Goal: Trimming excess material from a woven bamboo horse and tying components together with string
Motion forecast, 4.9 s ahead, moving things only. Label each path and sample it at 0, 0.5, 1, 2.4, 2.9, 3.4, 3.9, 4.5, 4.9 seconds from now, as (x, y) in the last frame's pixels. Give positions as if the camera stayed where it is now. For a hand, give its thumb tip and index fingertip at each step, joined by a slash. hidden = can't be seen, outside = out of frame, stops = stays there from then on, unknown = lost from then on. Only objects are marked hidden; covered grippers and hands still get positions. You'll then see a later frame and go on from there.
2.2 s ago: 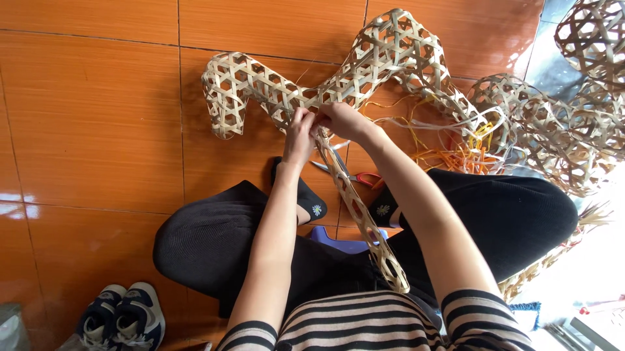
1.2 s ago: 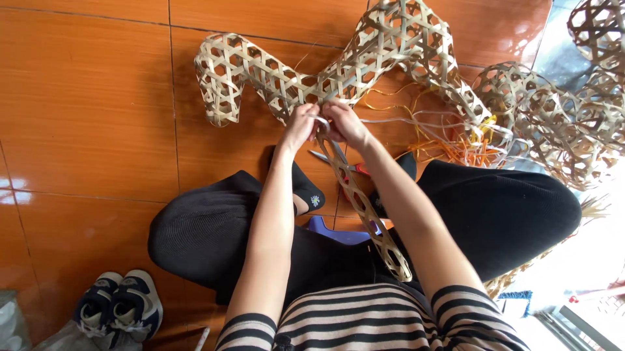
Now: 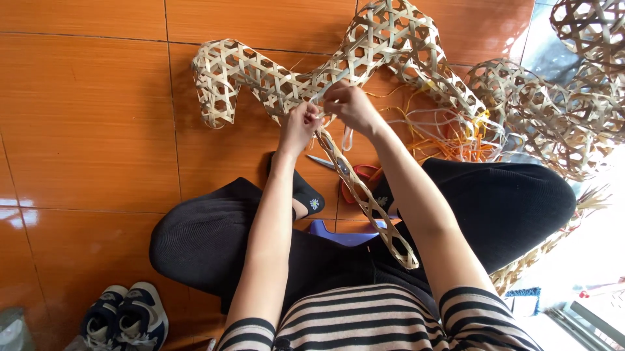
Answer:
woven bamboo horse: (340, 74) (338, 77) (332, 77) (336, 79) (327, 88) (330, 88) (330, 82) stops
red-handled scissors: (350, 174) (350, 174) (350, 174) (350, 174) (344, 177) (349, 175) (394, 183) (322, 125) (324, 120)
white plastic string: (344, 132) (350, 143) (341, 98) (360, 114) (364, 126) (360, 126) (354, 125) (324, 121) (377, 134)
left hand: (323, 120)/(319, 115) (319, 124)/(314, 126) (307, 117)/(308, 113) (309, 132)/(307, 112) (309, 116)/(307, 142) (308, 121)/(306, 137) (318, 131)/(313, 134) (318, 133)/(312, 130) (321, 133)/(317, 131)
right hand: (326, 106)/(323, 106) (315, 107)/(301, 110) (307, 128)/(310, 125) (323, 112)/(320, 110) (357, 174)/(355, 170) (342, 185)/(343, 163) (394, 186)/(393, 179) (334, 133)/(335, 117) (341, 126)/(337, 117)

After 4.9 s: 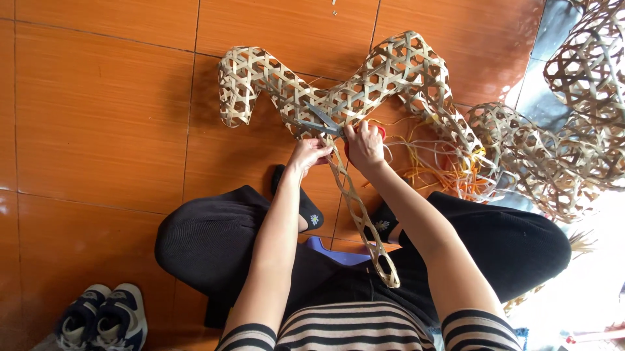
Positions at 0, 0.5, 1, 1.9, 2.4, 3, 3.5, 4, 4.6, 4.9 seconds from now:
woven bamboo horse: (350, 98) (352, 98) (356, 102) (355, 113) (355, 113) (338, 90) outside (429, 38) (474, 71) (449, 66)
red-handled scissors: (344, 132) (355, 137) (384, 192) (371, 203) (330, 202) stops
white plastic string: (386, 151) (342, 133) (375, 149) (395, 119) (381, 155) (372, 145) (381, 132) (380, 74) (355, 186) (356, 198)
left hand: (334, 145)/(329, 143) (333, 146)/(326, 145) (335, 124)/(333, 126) (368, 112)/(369, 118) (403, 142)/(405, 140) (276, 108)/(267, 94) (289, 24)/(282, 10) (334, 74)/(337, 60) (373, 92)/(347, 81) (388, 110)/(379, 104)
right hand: (354, 140)/(351, 132) (351, 149)/(359, 146) (379, 201)/(385, 191) (367, 191)/(364, 198) unknown

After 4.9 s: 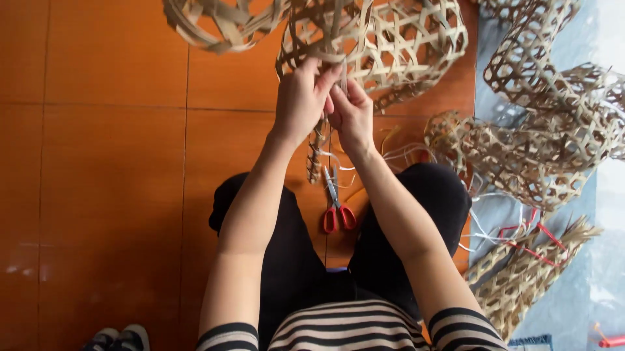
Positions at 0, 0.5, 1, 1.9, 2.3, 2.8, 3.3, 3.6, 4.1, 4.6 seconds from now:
woven bamboo horse: (376, 44) (355, 47) (361, 46) (362, 65) (373, 66) (354, 66) (357, 68) (362, 78) (357, 75) (348, 65)
white plastic string: (337, 156) (337, 75) (337, 78) (331, 149) (338, 89) (324, 109) (340, 144) (341, 156) (341, 153) (337, 142)
left hand: (340, 70)/(337, 74) (318, 65)/(320, 65) (322, 68)/(320, 60) (297, 70)/(301, 65) (300, 77)/(304, 82) (321, 87)/(322, 87) (322, 100)/(320, 97) (321, 93)/(326, 98) (321, 92)/(319, 94) (337, 113)/(328, 122)
right hand: (337, 87)/(333, 91) (357, 87)/(344, 84) (361, 74)/(360, 76) (326, 83)/(316, 72) (335, 79)/(337, 86) (322, 106)/(323, 116) (333, 95)/(331, 96) (329, 104)/(327, 98) (336, 92)/(336, 93) (345, 90)/(343, 94)

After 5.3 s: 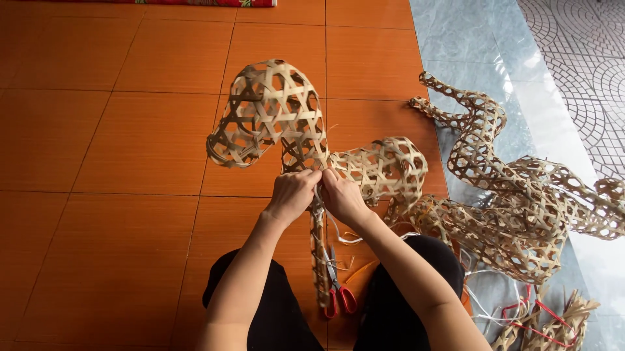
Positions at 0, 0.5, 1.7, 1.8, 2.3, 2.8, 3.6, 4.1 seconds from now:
woven bamboo horse: (350, 171) (344, 160) (352, 167) (352, 168) (365, 166) (354, 166) (345, 160) (343, 161)
red-handled scissors: (337, 289) (337, 289) (337, 289) (337, 289) (337, 289) (337, 289) (338, 279) (321, 278)
white plastic string: (334, 226) (339, 216) (318, 180) (330, 209) (322, 174) (342, 220) stops
left hand: (314, 179)/(317, 182) (313, 175)/(318, 174) (311, 168)/(316, 159) (309, 170)/(313, 167) (316, 178)/(317, 184) (309, 172)/(313, 177) (299, 166)/(298, 168) (300, 165)/(300, 170)
right hand: (323, 183)/(324, 183) (319, 180)/(319, 181) (323, 175)/(318, 172) (322, 177)/(315, 176) (341, 157)/(345, 155) (302, 233)/(298, 228) (337, 285)/(339, 285) (314, 278)/(313, 278)

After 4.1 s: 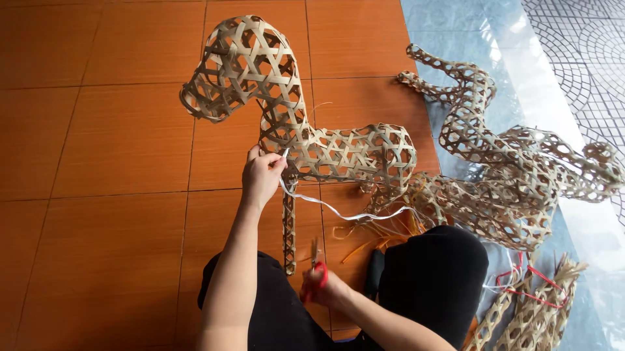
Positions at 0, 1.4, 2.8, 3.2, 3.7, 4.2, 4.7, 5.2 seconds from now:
woven bamboo horse: (330, 154) (347, 159) (332, 174) (333, 169) (381, 186) (368, 199) (367, 195) (370, 189)
red-handled scissors: (314, 275) (335, 196) (337, 284) (350, 257) (336, 281) stops
white plastic string: (332, 210) (312, 204) (357, 261) stops
left hand: (285, 161)/(285, 166) (296, 167)/(297, 168) (263, 150)/(272, 159) (273, 159)/(261, 149) (315, 176)/(306, 154) (312, 173)/(312, 155) (313, 172)/(316, 166) (327, 192)/(306, 144)
right hand: (307, 274)/(307, 274) (338, 196)/(333, 210) (325, 278)/(329, 281) (320, 271)/(325, 271) (326, 189)/(365, 136) (318, 189)/(343, 145) (314, 190)/(337, 148) (320, 184)/(341, 140)

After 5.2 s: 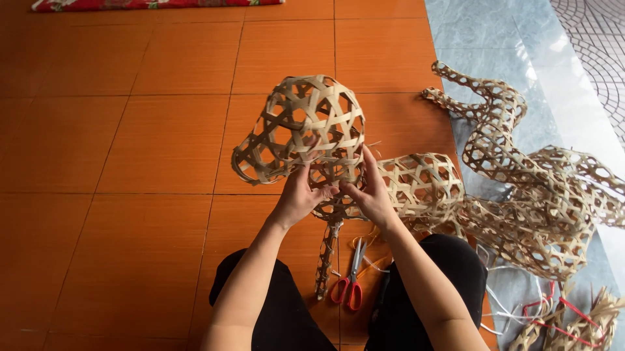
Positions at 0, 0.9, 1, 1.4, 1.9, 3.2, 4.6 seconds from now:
woven bamboo horse: (386, 187) (337, 148) (336, 145) (328, 141) (336, 141) (337, 133) (381, 163)
narrow woven bamboo leg tube: (524, 342) (524, 342) (524, 342) outside outside (370, 170) hidden
left hand: (343, 188)/(325, 141) (300, 180)/(285, 151) (296, 176)/(283, 149) (281, 171)/(269, 143) (302, 174)/(288, 145) (318, 152)/(322, 159) (297, 164)/(283, 144)
right hand: (337, 181)/(359, 140) (445, 213)/(461, 193) (481, 259)/(486, 251) outside outside (371, 186)/(375, 171) (390, 177)/(400, 196)

